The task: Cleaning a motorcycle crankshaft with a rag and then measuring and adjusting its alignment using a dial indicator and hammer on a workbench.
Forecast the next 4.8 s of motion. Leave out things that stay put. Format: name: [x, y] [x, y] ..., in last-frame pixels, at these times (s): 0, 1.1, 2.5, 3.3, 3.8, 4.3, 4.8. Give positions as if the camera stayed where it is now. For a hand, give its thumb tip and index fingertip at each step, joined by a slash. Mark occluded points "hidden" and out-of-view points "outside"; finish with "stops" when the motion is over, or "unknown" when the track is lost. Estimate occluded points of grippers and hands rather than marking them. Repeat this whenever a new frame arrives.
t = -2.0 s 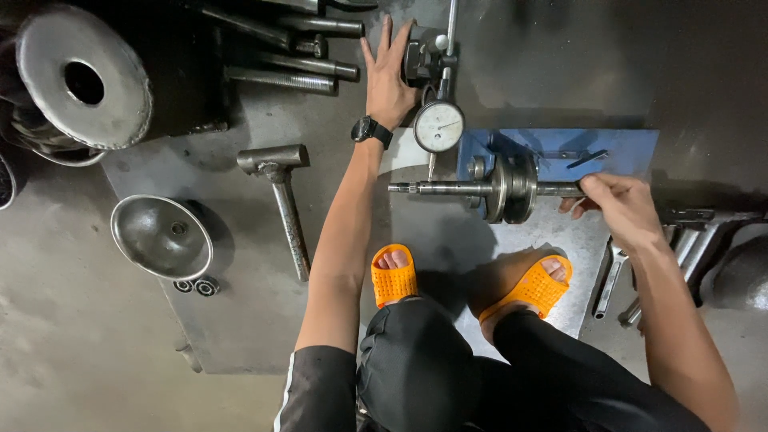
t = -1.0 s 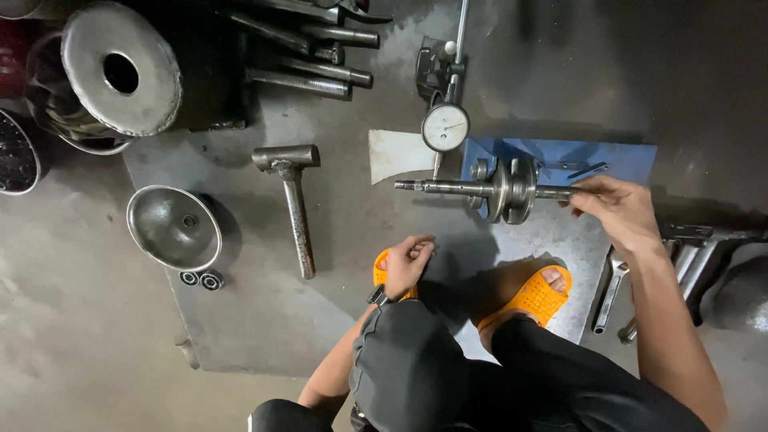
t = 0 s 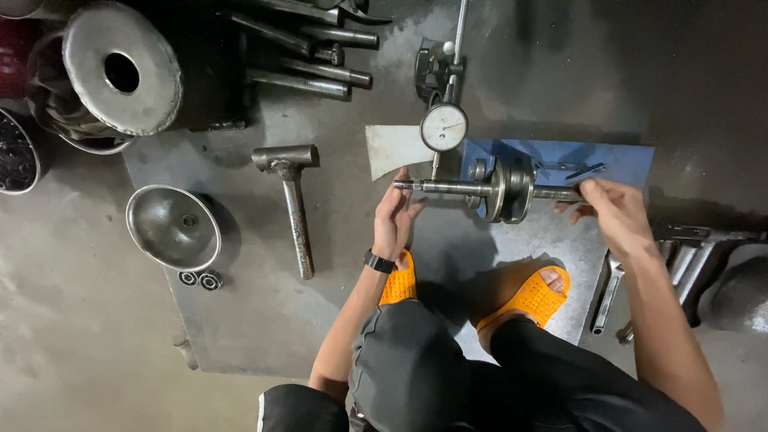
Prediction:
steel motorcycle crankshaft: [510, 191] [511, 192] [513, 210] [378, 345] [311, 324] [303, 336] [304, 339]
left hand: [398, 191]/[405, 170] [423, 217]/[436, 210] [454, 225]/[458, 231] [357, 365]/[362, 356] [297, 356]/[295, 350] [299, 361]/[299, 351] [359, 387]/[369, 373]
right hand: [581, 187]/[566, 189] [572, 198]/[565, 196] [568, 224]/[573, 207] [401, 337]/[403, 326] [320, 302]/[311, 303] [310, 237]/[302, 235] [346, 45]/[334, 42]

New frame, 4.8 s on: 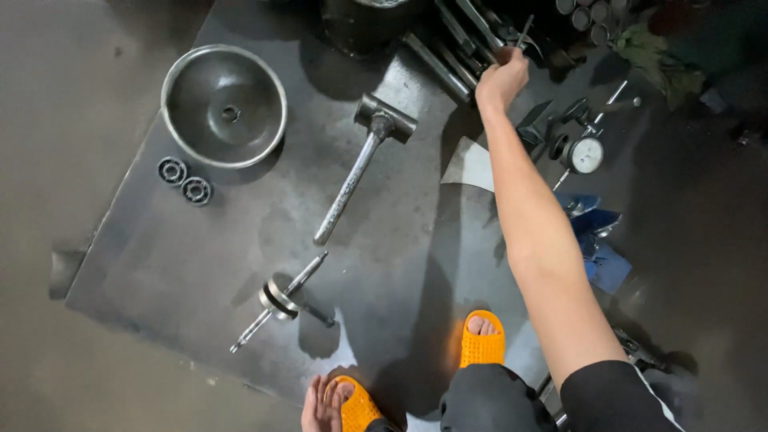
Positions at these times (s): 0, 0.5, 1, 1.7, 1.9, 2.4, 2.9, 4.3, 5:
small metal hammer: [434, 64] [434, 64] [434, 64] [455, 76] [454, 70] [451, 58] [448, 48] [338, 312] [405, 210]
short ribbed metal punch: hidden hidden hidden [300, 388] outside outside [262, 397] [311, 294] [316, 214]
left hand: [308, 388]/[319, 377] [315, 385]/[326, 376] [312, 383]/[320, 370] [318, 378]/[312, 394] outside outside/[297, 422] [256, 403]/[247, 388] [290, 330]/[283, 321] [244, 344]/[253, 335]
right hand: [500, 64]/[493, 56] [484, 84]/[495, 73] [477, 75]/[498, 61] [403, 68]/[420, 50] [410, 68]/[425, 61] [437, 69]/[452, 49] [462, 78]/[471, 60] [339, 345]/[324, 328] [355, 271]/[344, 253]

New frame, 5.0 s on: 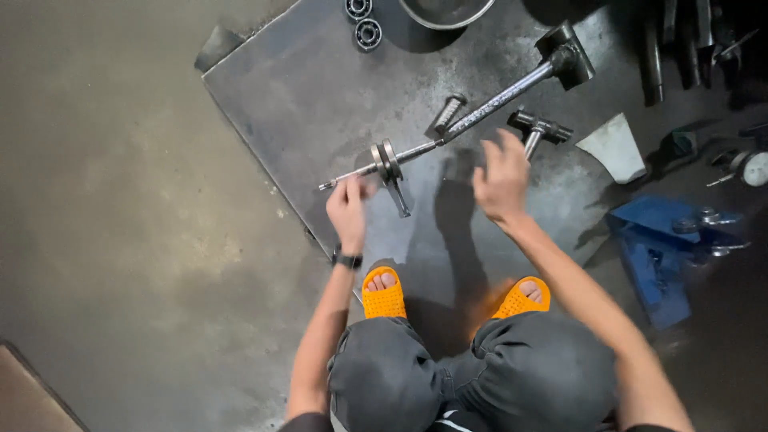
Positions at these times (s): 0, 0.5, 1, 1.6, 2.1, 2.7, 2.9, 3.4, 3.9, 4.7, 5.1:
steel motorcycle crankshaft: [386, 162] [384, 170] outside outside [729, 249] [680, 239] [676, 238] [655, 239] [652, 239] [649, 238] [659, 241]
left hand: [360, 175]/[368, 173] [366, 171]/[370, 164] outside outside outside [715, 206]/[709, 212] [710, 204]/[704, 210] [658, 212]/[654, 213] [605, 235]/[596, 236] stops
right hand: [481, 165]/[487, 141] [436, 162]/[437, 162] outside outside outside [733, 270]/[752, 264] [726, 268]/[746, 262] [744, 276]/[725, 276] [727, 272]/[719, 273] [730, 278]/[717, 276] [736, 282]/[742, 269]

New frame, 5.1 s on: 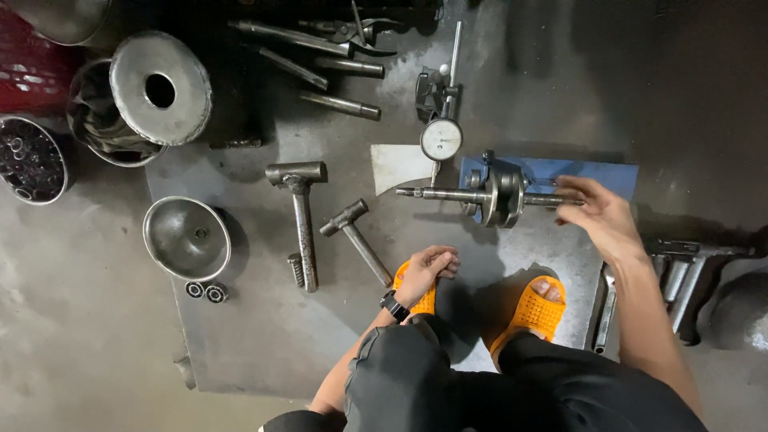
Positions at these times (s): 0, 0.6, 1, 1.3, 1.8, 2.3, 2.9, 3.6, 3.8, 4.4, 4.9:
left hand: [448, 256]/[457, 252] [447, 255]/[456, 252] [445, 255]/[455, 252] [446, 255]/[455, 252] [449, 253]/[455, 252] [449, 253]/[455, 252] [451, 255]/[456, 254] [444, 256]/[453, 257] [444, 255]/[452, 256] [433, 242]/[440, 240] [418, 126]/[409, 71]
right hand: [559, 211]/[560, 185] [558, 210]/[557, 186] [556, 213]/[556, 196] [564, 196]/[553, 199] [552, 210]/[557, 183] [548, 212]/[557, 192] [548, 212]/[554, 196] [549, 217]/[553, 190] [561, 205]/[552, 183] [551, 219]/[555, 183] [572, 192]/[557, 185]

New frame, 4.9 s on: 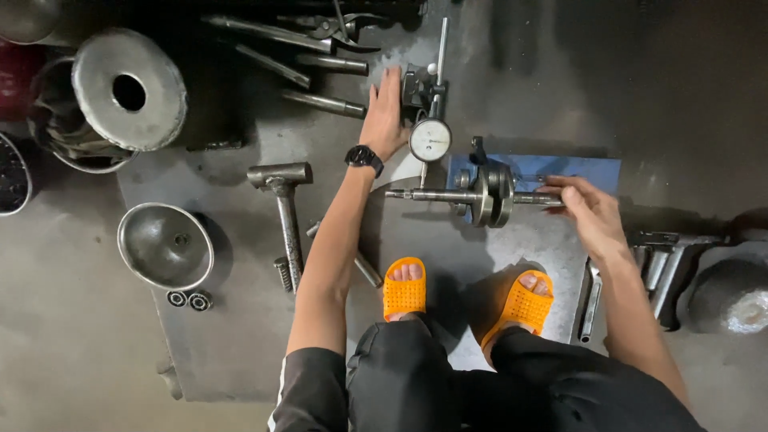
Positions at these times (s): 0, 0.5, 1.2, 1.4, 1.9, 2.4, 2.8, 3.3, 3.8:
left hand: [407, 124]/[397, 68] [411, 102]/[406, 60] [410, 104]/[405, 62] [415, 102]/[405, 62] [417, 104]/[404, 61] [414, 111]/[402, 62] [401, 216]/[405, 198] [421, 264]/[425, 257] [421, 261]/[423, 258]
right hand: [563, 191]/[549, 183] [545, 201]/[539, 203] [544, 209]/[541, 189] [551, 195]/[543, 205] [554, 202]/[542, 189] [548, 208]/[545, 198] [548, 213]/[547, 180] [550, 199]/[543, 202] [555, 193]/[544, 196]

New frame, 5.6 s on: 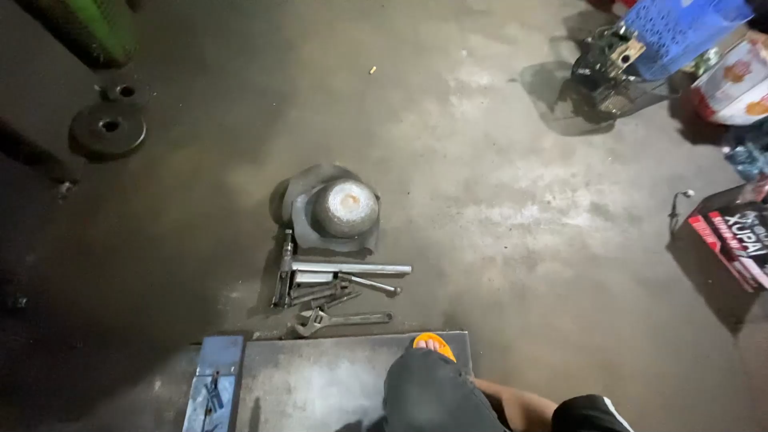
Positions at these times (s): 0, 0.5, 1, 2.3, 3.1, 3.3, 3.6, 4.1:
right hand: [389, 392]/[386, 391] [399, 370]/[395, 376] [381, 383]/[366, 386] outside outside outside outside [143, 425]/[143, 430]

